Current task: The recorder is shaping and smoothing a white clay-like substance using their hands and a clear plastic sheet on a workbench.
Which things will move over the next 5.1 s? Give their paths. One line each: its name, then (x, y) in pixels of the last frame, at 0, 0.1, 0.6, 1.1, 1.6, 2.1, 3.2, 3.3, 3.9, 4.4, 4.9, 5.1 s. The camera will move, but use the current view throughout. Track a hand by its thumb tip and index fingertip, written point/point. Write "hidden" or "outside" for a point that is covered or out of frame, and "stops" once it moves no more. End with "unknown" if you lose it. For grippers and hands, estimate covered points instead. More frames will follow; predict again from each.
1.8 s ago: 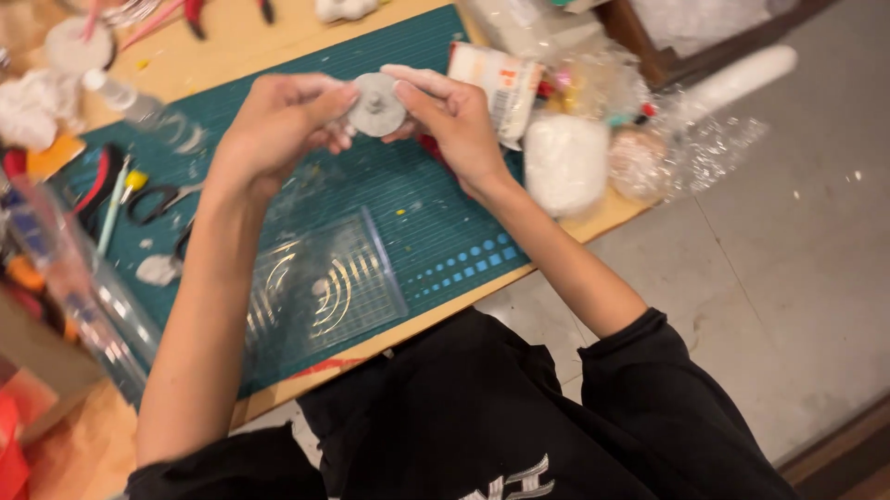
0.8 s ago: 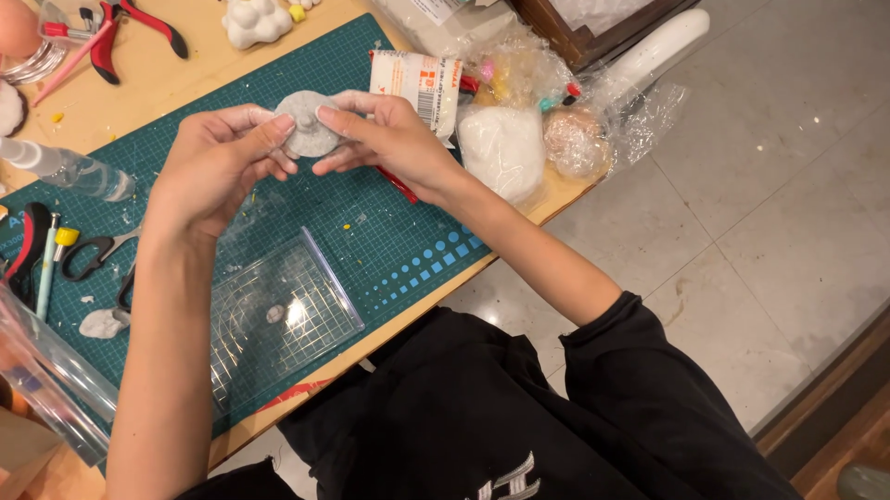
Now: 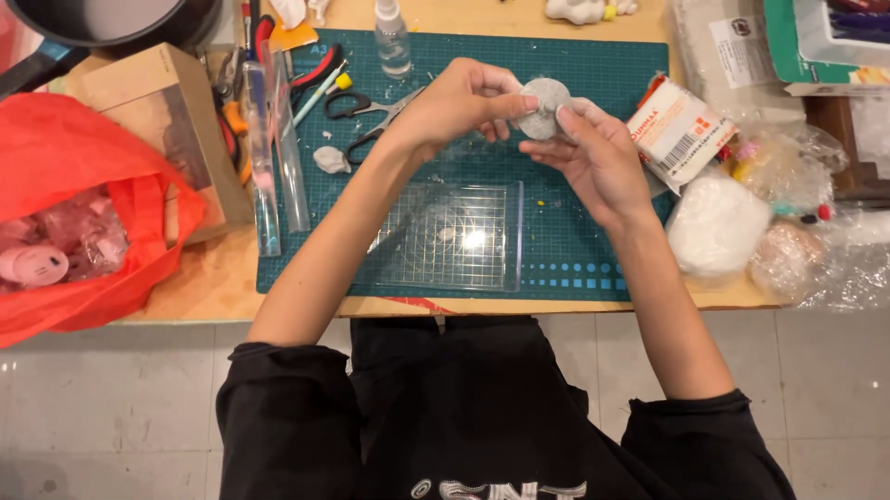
round gray clay disc with knob: (544, 108) (541, 110) (541, 114) (544, 114) (542, 111) (545, 109) (537, 131) (536, 132) (551, 110) (547, 116) (530, 76) (517, 57)
left hand: (534, 102)/(525, 116) (531, 104)/(521, 119) (530, 108)/(524, 123) (531, 108)/(527, 122) (533, 111)/(526, 122) (531, 108)/(526, 119) (530, 106)/(522, 127) (531, 105)/(524, 125) (527, 98)/(521, 125) (528, 120)/(523, 133) (513, 60)/(511, 86) (499, 48)/(497, 63)
right hand: (569, 111)/(545, 109) (565, 113)/(541, 111) (562, 118)/(538, 114) (561, 117)/(539, 109) (563, 113)/(538, 110) (562, 116)/(542, 105) (558, 129)/(547, 98) (558, 129)/(545, 98) (569, 119)/(569, 80) (574, 115)/(556, 94) (560, 71)/(533, 65) (538, 48)/(524, 43)

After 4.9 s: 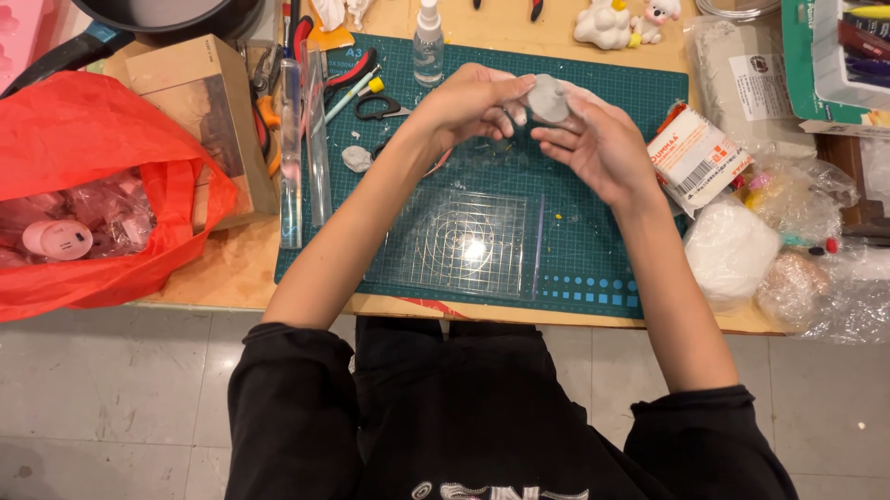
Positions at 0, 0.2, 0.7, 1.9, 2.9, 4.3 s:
round gray clay disc with knob: (547, 99) (534, 79) (525, 86) stops
clear gridded acrylic plate: (462, 244) (462, 244) (462, 244) (462, 244) (471, 244) (506, 178)
small white clay piece: (463, 242) (463, 242) (463, 242) (463, 242) (471, 240) (514, 198)
left hand: (532, 82)/(527, 107) (517, 70)/(514, 84) (508, 80)/(499, 72) (443, 262)/(429, 198) (408, 208)/(447, 186) (500, 195)/(510, 178)
right hand: (577, 96)/(550, 88) (556, 73)/(542, 67) (554, 85)/(554, 66) (511, 260)/(515, 193) (542, 221)/(522, 194) (508, 264)/(531, 159)

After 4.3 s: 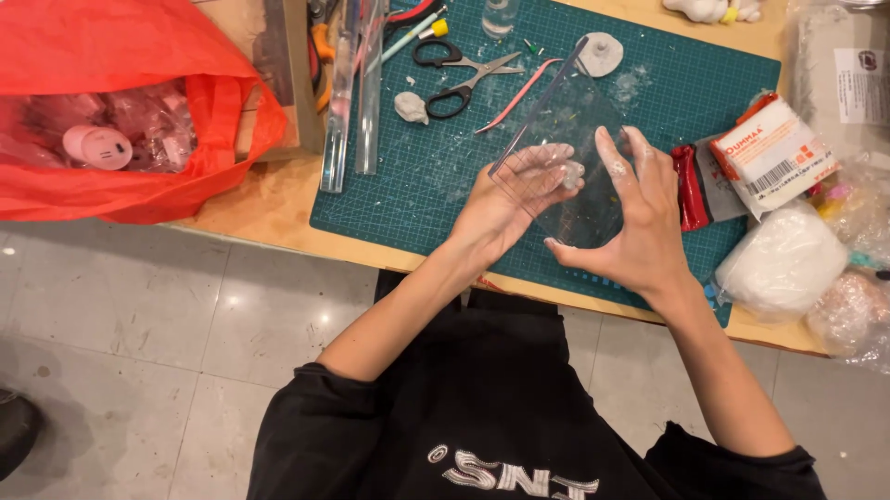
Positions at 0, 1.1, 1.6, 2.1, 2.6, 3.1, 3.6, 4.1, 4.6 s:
clear gridded acrylic plate: (573, 150) (608, 146) (552, 203) (544, 209) (513, 226) (504, 203) (511, 209) (515, 184) (595, 142)
small white clay piece: (572, 174) (545, 174) (532, 203) (534, 204) (519, 221) (509, 216) (504, 226) (507, 220) (521, 194)
left hand: (554, 169)/(566, 153) (540, 183)/(547, 175) (410, 153)/(421, 132) (321, 155)/(320, 137) (370, 138)/(376, 124) (444, 158)/(445, 130) (451, 180)/(459, 154) (449, 187)/(458, 153) (522, 209)/(524, 187)
right hand: (550, 243)/(600, 134) (581, 243)/(636, 128) (569, 280)/(565, 179) (554, 281)/(535, 196) (535, 293)/(513, 214) (532, 274)/(511, 195) (538, 271)/(511, 192) (536, 259)/(514, 179) (601, 236)/(604, 142)

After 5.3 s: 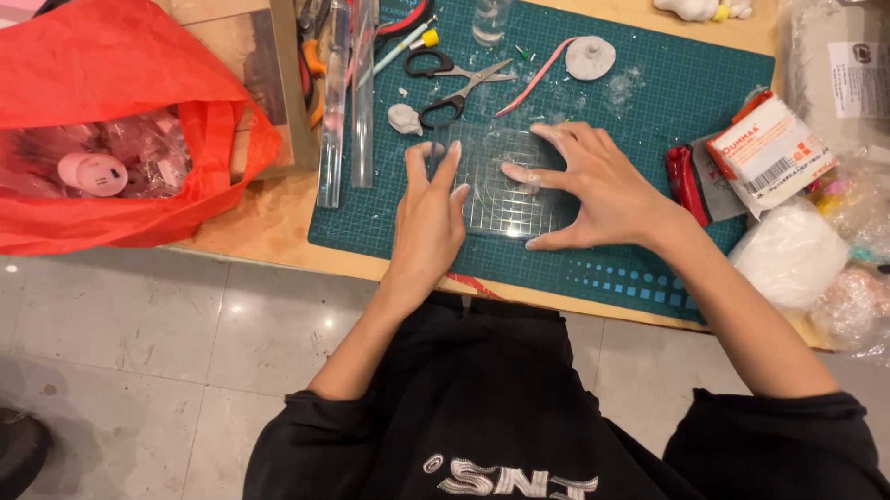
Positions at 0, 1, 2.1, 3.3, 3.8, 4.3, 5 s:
clear gridded acrylic plate: (506, 185) (514, 169) (526, 178) (543, 222) (540, 208) (546, 201) (538, 235)
small white clay piece: (526, 189) (532, 180) (536, 186) (539, 202) (540, 196) (543, 196) (537, 211)
left hand: (463, 194)/(458, 149) (453, 211)/(465, 136) (454, 218)/(473, 146) (453, 252)/(476, 180) (452, 241)/(477, 169) (457, 239)/(481, 163) (450, 265)/(477, 194)
right hand: (536, 260)/(503, 182) (548, 245)/(515, 167) (553, 250)/(529, 176) (613, 195)/(626, 164) (615, 184)/(627, 156) (618, 183)/(630, 152) (614, 213)/(627, 180)

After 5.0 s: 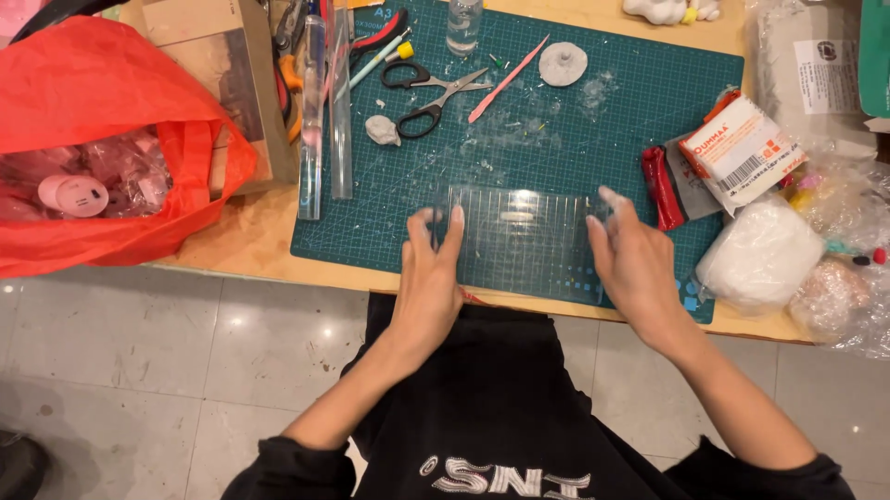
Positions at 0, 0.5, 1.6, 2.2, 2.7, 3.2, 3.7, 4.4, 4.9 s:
clear gridded acrylic plate: (520, 240) (517, 236) (519, 239) (519, 241) (518, 253) (524, 257) (531, 221) (526, 240) (521, 262)
left hand: (435, 274)/(457, 203) (433, 265)/(455, 195) (440, 274)/(456, 201) (438, 278)/(453, 202) (436, 286)/(452, 214) (437, 285)/(457, 212) (446, 257)/(460, 177) (447, 271)/(463, 195) (439, 294)/(459, 220)
right hand: (593, 215)/(605, 182) (591, 210)/(604, 179) (594, 207)/(605, 177) (595, 211)/(605, 178) (594, 224)/(605, 193) (598, 228)/(609, 196) (600, 194)/(610, 165) (601, 214)/(612, 187) (599, 238)/(611, 208)

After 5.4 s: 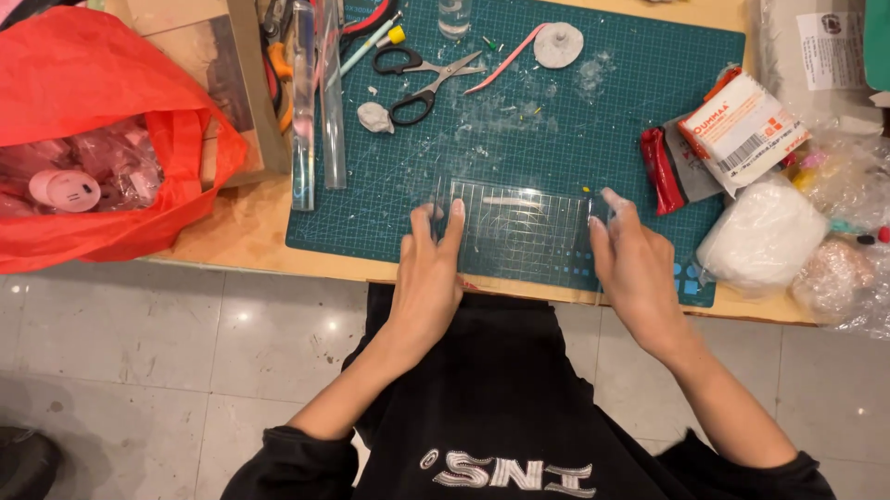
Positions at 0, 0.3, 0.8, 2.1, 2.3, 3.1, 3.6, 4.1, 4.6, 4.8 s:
clear gridded acrylic plate: (519, 235) (528, 152) (528, 149) (532, 192) (533, 158) (525, 213) (525, 232) (523, 232) (526, 221) (534, 190)
small white clay piece: (512, 201) (515, 156) (514, 157) (516, 194) (515, 176) (508, 203) (509, 217) (509, 215) (512, 209) (516, 196)
left hand: (438, 268)/(457, 195) (445, 197)/(461, 121) (451, 194)/(461, 119) (442, 208)/(464, 141) (445, 191)/(463, 121) (437, 243)/(458, 172) (437, 261)/(458, 190) (439, 258)/(457, 190) (436, 246)/(459, 178) (442, 221)/(467, 152)
right hand: (596, 215)/(608, 184) (603, 131)/(615, 106) (600, 127)/(613, 105) (605, 162)/(617, 136) (607, 138)/(619, 113) (600, 188)/(611, 160) (599, 206)/(609, 176) (599, 208)/(606, 188) (600, 200)/(615, 192) (603, 167)/(617, 159)

